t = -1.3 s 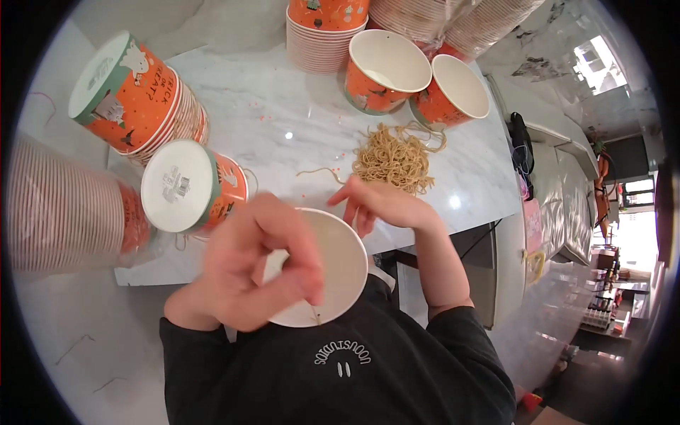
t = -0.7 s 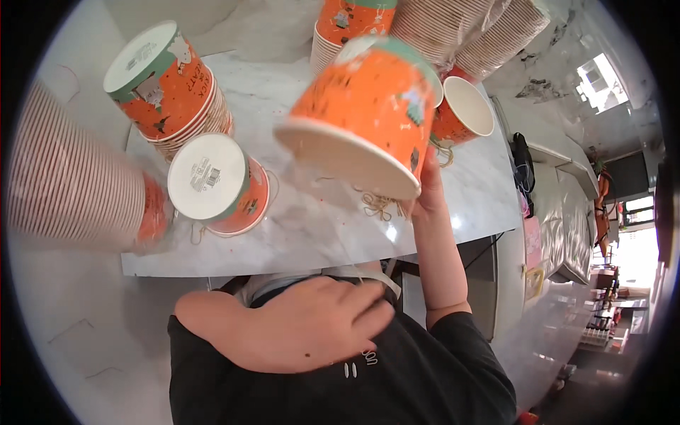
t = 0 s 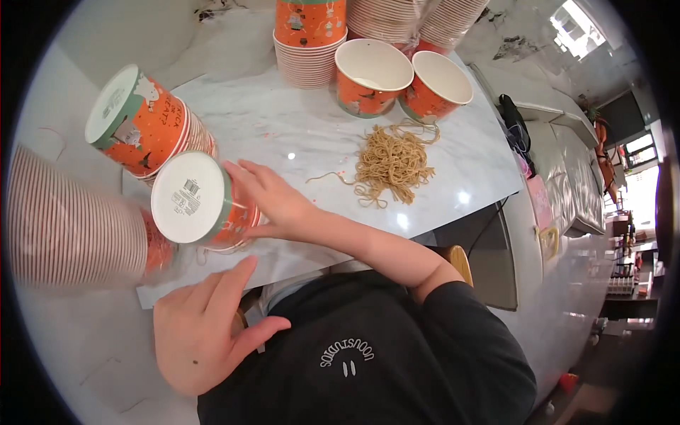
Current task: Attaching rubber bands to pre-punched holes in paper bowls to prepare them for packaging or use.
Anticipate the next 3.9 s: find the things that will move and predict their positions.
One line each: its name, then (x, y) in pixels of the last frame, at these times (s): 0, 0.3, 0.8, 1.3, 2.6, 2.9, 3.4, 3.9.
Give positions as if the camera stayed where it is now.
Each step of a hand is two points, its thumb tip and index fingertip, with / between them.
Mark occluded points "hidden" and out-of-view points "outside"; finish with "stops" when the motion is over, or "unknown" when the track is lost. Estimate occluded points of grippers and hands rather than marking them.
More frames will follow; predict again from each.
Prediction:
orange Halloween paper bowl: (372, 78) (372, 78) (268, 137) (276, 141) (293, 133) (329, 133) (336, 137) (327, 166)
tan rubber band string: (328, 175) (328, 175) hidden hidden (346, 171) (320, 169) (320, 164) (313, 173)
left hand: (282, 327)/(248, 263) (297, 305)/(278, 237) (298, 219)/(304, 171) (277, 191)/(288, 170) (309, 179)/(304, 145) (303, 177)/(305, 141) (310, 181)/(311, 152) (305, 176)/(309, 166)
right hand: (244, 231)/(232, 159) (349, 114)/(361, 89) (316, 167)/(308, 148) (321, 185)/(321, 182) (359, 171)/(360, 164) (335, 168)/(337, 163) (335, 169)/(340, 163) (331, 176)/(331, 171)

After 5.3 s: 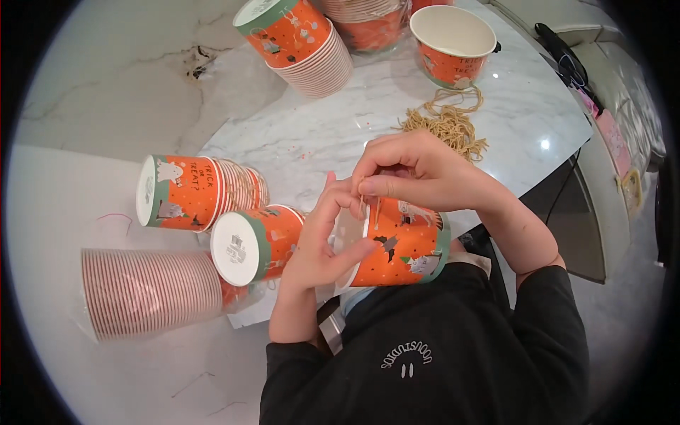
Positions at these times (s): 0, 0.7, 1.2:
orange Halloween paper bowl: (389, 244) (377, 263) (382, 265)
tan rubber band string: (370, 207) (360, 192) (346, 192)
left hand: (368, 244)/(363, 217) (350, 204)/(352, 208) (356, 205)/(356, 207)
right hand: (366, 189)/(362, 192) (386, 186)/(384, 176) (369, 189)/(334, 183)

